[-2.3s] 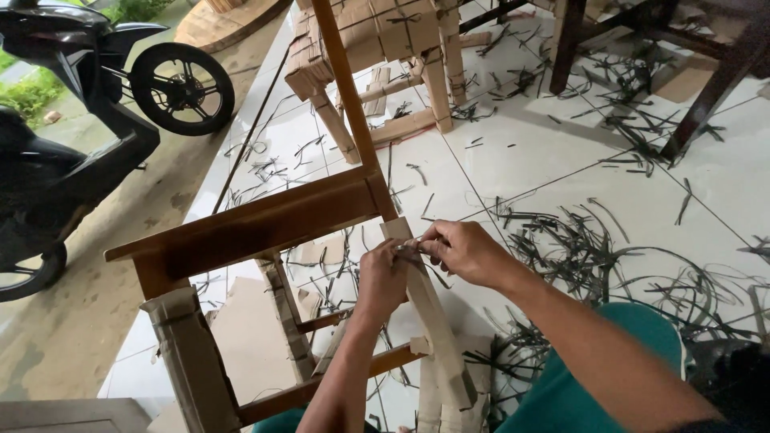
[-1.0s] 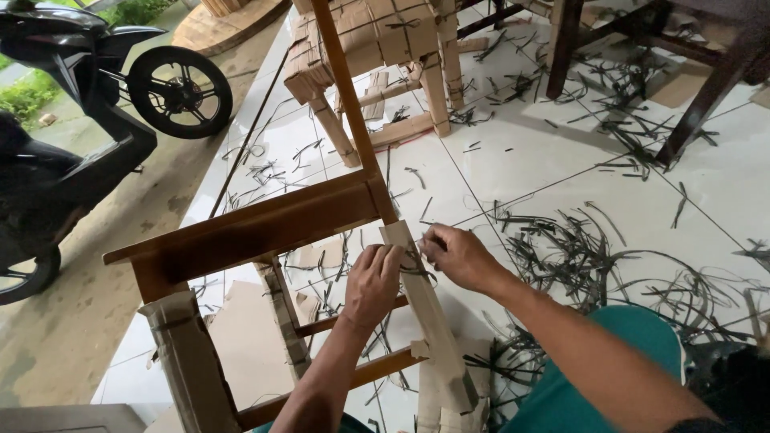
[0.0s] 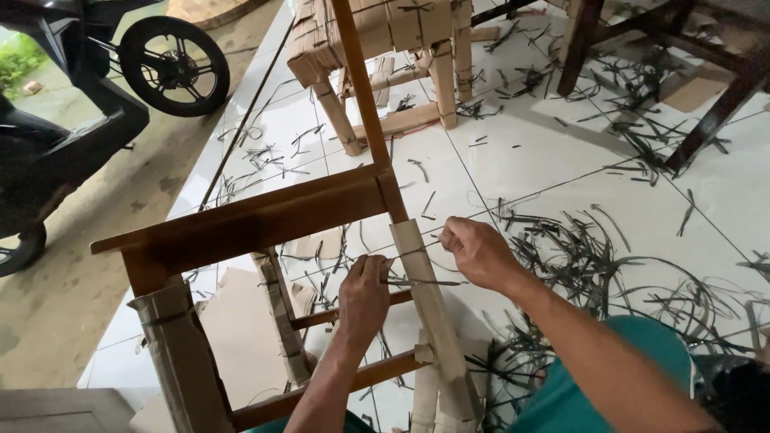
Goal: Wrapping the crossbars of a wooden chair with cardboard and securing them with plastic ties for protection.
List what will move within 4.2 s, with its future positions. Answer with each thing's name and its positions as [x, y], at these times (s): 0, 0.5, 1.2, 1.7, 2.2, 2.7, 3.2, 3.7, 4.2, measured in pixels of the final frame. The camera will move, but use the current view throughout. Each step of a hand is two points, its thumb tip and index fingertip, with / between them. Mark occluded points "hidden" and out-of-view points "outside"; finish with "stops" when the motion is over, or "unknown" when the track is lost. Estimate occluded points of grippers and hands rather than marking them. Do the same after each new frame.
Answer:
thin black plastic tie: [413, 251] [403, 262] [409, 256] [408, 255] [408, 258] [394, 238] [405, 246] [408, 253] [412, 253]
left hand: [387, 262]/[385, 265] [364, 248]/[377, 270] [311, 313]/[310, 313] [378, 287]/[359, 255] [387, 261]/[391, 274] [379, 219]/[386, 229] [407, 272]/[397, 239] [364, 252]/[370, 255] [372, 241]/[379, 242]
right hand: [446, 234]/[449, 251] [424, 220]/[430, 245] [433, 211]/[441, 227] [431, 210]/[439, 224] [439, 206]/[441, 223] [405, 243]/[412, 265] [410, 227]/[416, 254] [436, 216]/[430, 236] [450, 227]/[440, 240]

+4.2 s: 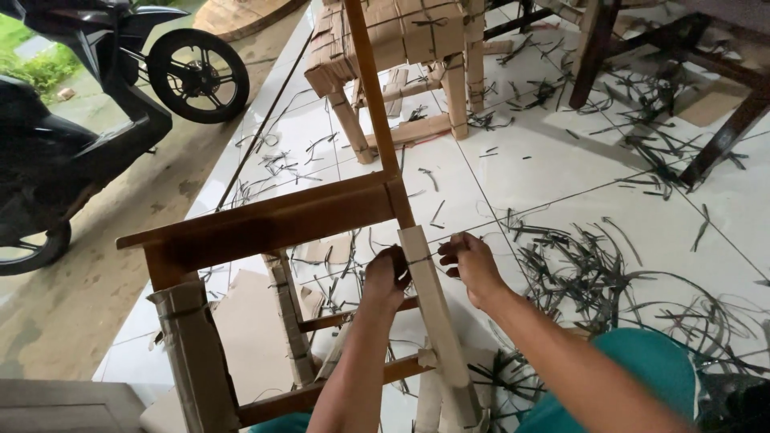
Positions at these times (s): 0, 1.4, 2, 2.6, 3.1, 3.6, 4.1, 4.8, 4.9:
thin black plastic tie: [419, 260] [415, 247] [408, 249] [406, 248] [403, 252] [405, 258] stops
left hand: [379, 247]/[387, 248] [415, 258]/[420, 272] [407, 251]/[414, 258] [406, 254]/[407, 261] [395, 254]/[383, 234] [393, 266]/[388, 248] [408, 268]/[404, 256] [391, 257]/[397, 260] [391, 259]/[396, 259]
right hand: [456, 235]/[446, 247] [417, 235]/[418, 243] [419, 249]/[409, 225] [417, 265]/[411, 245] [411, 260]/[404, 249] [417, 255]/[412, 256] [413, 255]/[413, 260] [421, 253]/[416, 258] [424, 253]/[417, 257]

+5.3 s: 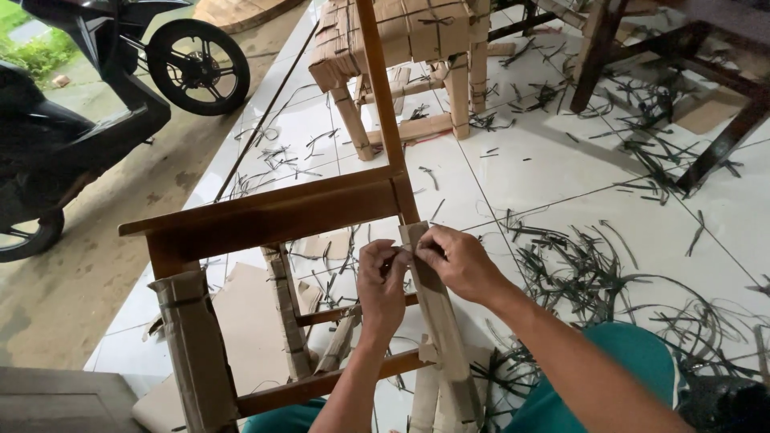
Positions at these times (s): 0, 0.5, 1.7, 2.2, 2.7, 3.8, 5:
thin black plastic tie: [410, 250] [419, 253] [426, 261] [422, 250] [419, 257] [416, 259] [425, 257]
left hand: [402, 254]/[393, 246] [415, 263]/[414, 261] [416, 258]/[418, 245] [418, 252]/[414, 248] [415, 258]/[414, 256] [386, 257]/[398, 267] [400, 235]/[408, 256]
right hand: [421, 254]/[420, 255] [427, 237]/[428, 249] [438, 270]/[440, 278] [430, 251]/[410, 237] [430, 254]/[428, 253] [441, 248]/[445, 269] [445, 228]/[449, 253]

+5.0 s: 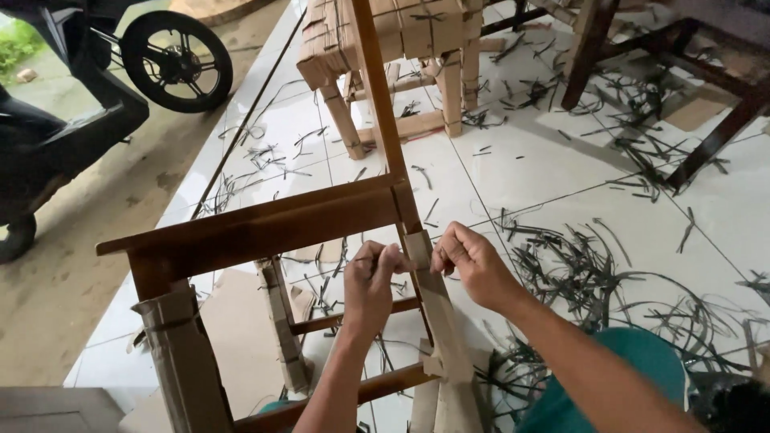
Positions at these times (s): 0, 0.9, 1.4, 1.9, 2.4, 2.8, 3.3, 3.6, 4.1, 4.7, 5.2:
brown wooden chair: [284, 226] [285, 229] [285, 229] [285, 229] [285, 229] [285, 229] [285, 229] [285, 229] [256, 233] [250, 231] [256, 249]
folded cardboard sleeve: [442, 328] [442, 328] [442, 328] [442, 328] [442, 328] [442, 328] [442, 328] [442, 328] [416, 311] stops
thin black plastic tie: [420, 267] [433, 257] [422, 253] [416, 259] [420, 269] [421, 269] [423, 259] [419, 266] [402, 259] stops
left hand: [394, 244]/[403, 267] [430, 266]/[433, 259] [416, 256]/[412, 237] [408, 268]/[389, 223] [414, 276]/[417, 270] [421, 271]/[422, 274] [405, 264]/[410, 275] [392, 259]/[397, 270] [418, 282]/[406, 281] [431, 276]/[412, 263] [423, 264]/[406, 249]
right hand: [441, 237]/[445, 263] [451, 251]/[439, 261] [430, 267]/[423, 236] [434, 260]/[425, 259] [431, 261]/[427, 274] [430, 260]/[431, 271] [463, 226]/[462, 246] [447, 222]/[448, 245] [409, 309]/[424, 278] [414, 344]/[423, 296] [405, 346]/[427, 303]

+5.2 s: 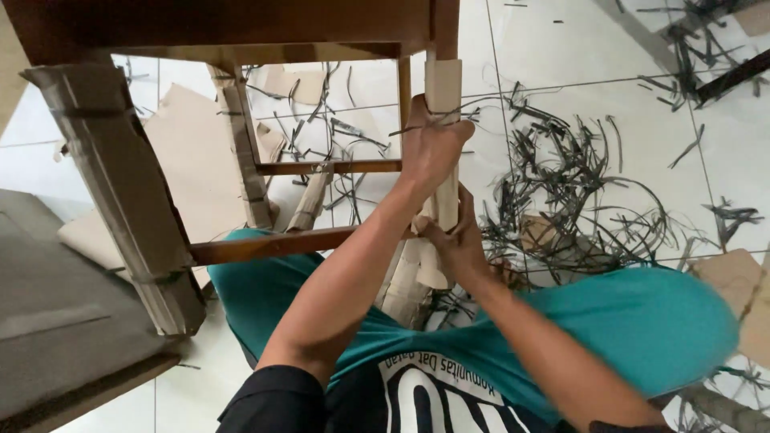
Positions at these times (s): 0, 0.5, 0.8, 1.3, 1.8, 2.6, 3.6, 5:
brown wooden chair: [271, 30] [248, 10] outside outside outside outside outside outside
folded cardboard sleeve: [444, 180] [435, 178] [450, 184] [479, 162] [517, 143] [543, 126] [481, 134] [558, 149]
flat black plastic strip: hidden hidden hidden hidden hidden hidden [592, 229] outside
left hand: [462, 129]/[441, 108] [476, 233]/[454, 186] [462, 290]/[464, 263] [452, 250]/[435, 240] [457, 248]/[451, 235] [452, 247]/[432, 238] [441, 283]/[424, 259] [428, 282]/[407, 272]
right hand: [418, 217]/[446, 180] [431, 244]/[439, 211] [434, 252]/[432, 222] [423, 251]/[443, 210] [426, 256]/[451, 210] [430, 251]/[449, 201] [577, 229]/[585, 230] outside

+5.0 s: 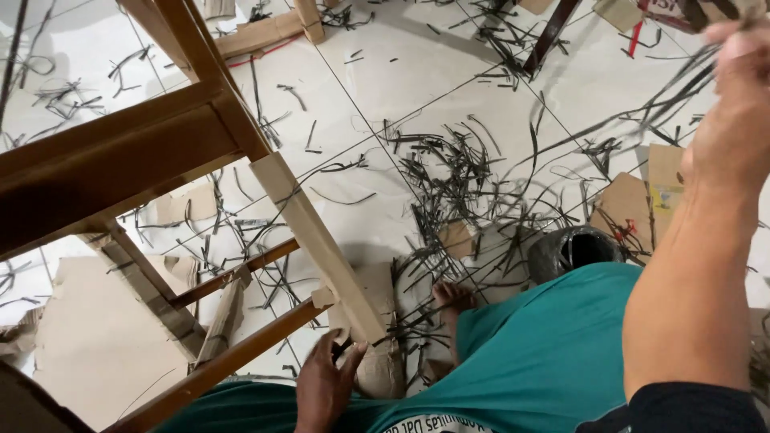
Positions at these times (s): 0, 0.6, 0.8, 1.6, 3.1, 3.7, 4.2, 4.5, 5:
flat black plastic strip: [680, 84] [432, 239] [410, 273] [211, 299] [352, 242] [333, 307] [322, 303] stops
left hand: [362, 346]/[342, 342] [380, 270]/[345, 245] [392, 279]/[349, 229] [33, 335]/[92, 321] outside [362, 333]/[393, 360] [307, 325]/[323, 300] [302, 314]/[310, 307] [301, 312]/[316, 297]
right hand: [740, 49]/[728, 34] [465, 257]/[461, 225] [450, 277]/[433, 249] [403, 263]/[378, 207] [526, 139]/[522, 130] [350, 298]/[315, 282] [332, 318]/[337, 336] [336, 323]/[336, 324] [343, 311]/[340, 320]

